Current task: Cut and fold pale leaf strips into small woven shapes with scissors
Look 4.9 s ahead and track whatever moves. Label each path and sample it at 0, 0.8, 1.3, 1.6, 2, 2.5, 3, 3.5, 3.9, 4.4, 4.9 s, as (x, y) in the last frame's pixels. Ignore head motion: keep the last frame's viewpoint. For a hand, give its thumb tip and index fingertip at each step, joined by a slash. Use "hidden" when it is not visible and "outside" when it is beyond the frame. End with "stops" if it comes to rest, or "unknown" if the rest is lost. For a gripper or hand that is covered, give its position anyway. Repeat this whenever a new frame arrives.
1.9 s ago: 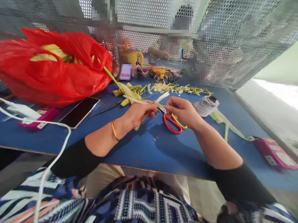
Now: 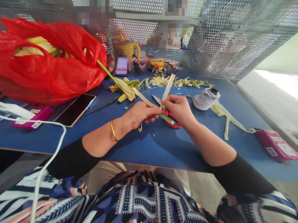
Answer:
pale woven leaf strip piece: (161, 110) (163, 113) (156, 98) (156, 98) (155, 99) (156, 101) (160, 103) (159, 103) (158, 102) (157, 97) (155, 98)
left hand: (163, 112)/(160, 115) (170, 117)/(164, 123) (161, 100)/(161, 99) (158, 100)/(159, 98) (159, 98)/(156, 100) (156, 97)/(156, 101) (163, 104)/(160, 109) (159, 100)/(160, 106) (159, 102)/(157, 106) (158, 101)/(158, 96) (154, 97)/(154, 100)
right hand: (159, 98)/(168, 108) (160, 99)/(162, 103) (152, 107)/(157, 115) (158, 103)/(161, 111) (159, 103)/(158, 107) (160, 103)/(161, 109) (159, 99)/(162, 104) (160, 94)/(162, 103) (156, 103)/(164, 109) (163, 99)/(163, 102) (163, 100)/(164, 106)

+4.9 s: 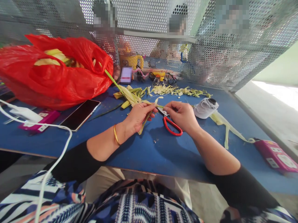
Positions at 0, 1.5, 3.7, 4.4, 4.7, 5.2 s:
pale woven leaf strip piece: (157, 106) (160, 109) (151, 108) (160, 111) (161, 110) (157, 107)
left hand: (156, 105)/(156, 107) (164, 107)/(163, 107) unknown
right hand: (164, 108)/(165, 113) (160, 108)/(162, 113) (155, 119)/(151, 118) (163, 106)/(164, 111) stops

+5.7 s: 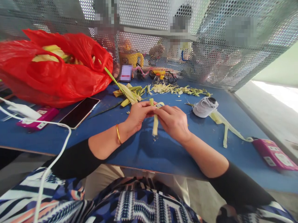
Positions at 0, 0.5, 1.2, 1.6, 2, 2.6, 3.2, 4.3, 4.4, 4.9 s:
pale woven leaf strip piece: (155, 108) (162, 108) (160, 108) (157, 104) (165, 106) (163, 108) (162, 109) (167, 119) (169, 120) (169, 122)
left hand: (159, 107)/(157, 105) (168, 113)/(165, 114) (167, 113)/(163, 111) (161, 106)/(158, 106) (171, 109)/(160, 107) (164, 113)/(160, 111) (163, 112)/(159, 110) (169, 125)/(167, 122) (170, 126)/(170, 125) (174, 130)/(171, 129)
right hand: (158, 113)/(153, 115) (164, 108)/(166, 112) (162, 106)/(166, 111) (162, 112)/(155, 112) (175, 98)/(170, 105) (166, 104)/(166, 110) (164, 109)/(167, 115) (165, 109)/(167, 114) (167, 105)/(170, 111) (173, 96)/(174, 104)

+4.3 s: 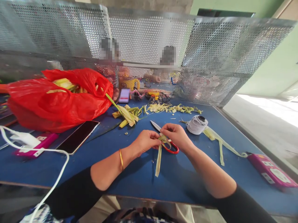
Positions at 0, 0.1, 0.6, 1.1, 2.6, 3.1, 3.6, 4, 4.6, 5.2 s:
pale woven leaf strip piece: (162, 139) (164, 140) (164, 143) (164, 145) (154, 126) (151, 123) (153, 124) (152, 127) (155, 129) (157, 130)
left hand: (164, 145)/(163, 143) (166, 147)/(166, 145) (169, 150)/(167, 149) (175, 149)/(164, 152) (160, 130)/(156, 131) (158, 125)/(154, 128) (161, 127)/(157, 128) (159, 126)/(156, 128) (160, 126)/(156, 130) (161, 127)/(155, 132)
right hand: (160, 130)/(162, 134) (161, 126)/(164, 131) (165, 119)/(167, 125) (159, 125)/(160, 130) (151, 141)/(148, 140) (154, 134)/(152, 134) (154, 136)/(159, 144) (149, 147)/(155, 155) (154, 133)/(160, 138) (159, 131)/(164, 136)

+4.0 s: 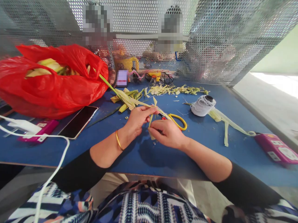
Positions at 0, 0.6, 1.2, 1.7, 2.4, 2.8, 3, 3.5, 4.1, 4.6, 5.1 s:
pale woven leaf strip piece: (154, 110) (156, 111) (159, 113) (160, 112) (163, 119) (164, 121) (164, 123) (164, 122) (157, 108) (156, 109) (158, 111)
left hand: (161, 108)/(158, 111) (162, 107)/(158, 113) (163, 109)/(157, 115) (163, 112)/(158, 117) (169, 120)/(162, 125) (170, 116)/(167, 126) (170, 121)/(168, 128) (172, 124)/(167, 130) (162, 111)/(161, 108) (162, 112)/(160, 110) (164, 112)/(161, 114)
right hand: (150, 131)/(157, 137) (155, 116)/(162, 121) (161, 113)/(166, 119) (161, 113)/(166, 118) (161, 107)/(168, 115) (168, 100)/(169, 105) (162, 106)/(164, 110) (161, 110)/(164, 114) (155, 117)/(156, 122) (156, 114)/(159, 121) (161, 108)/(162, 112)

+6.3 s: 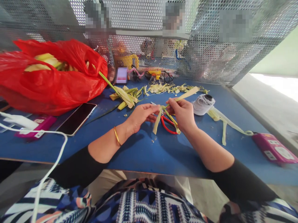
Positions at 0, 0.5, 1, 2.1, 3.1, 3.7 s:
pale woven leaf strip piece: (162, 108) (159, 110) (161, 112) (155, 113) (155, 109) (158, 109)
left hand: (162, 102)/(159, 112) (163, 112)/(163, 107) (165, 113)/(162, 116) (156, 112)/(158, 114) (158, 112)/(161, 109) (161, 112)/(159, 108)
right hand: (166, 97)/(167, 104) (157, 105)/(159, 110) (159, 104)/(162, 109) (160, 112)/(158, 114) (150, 122)/(150, 124) (160, 110)/(162, 112)

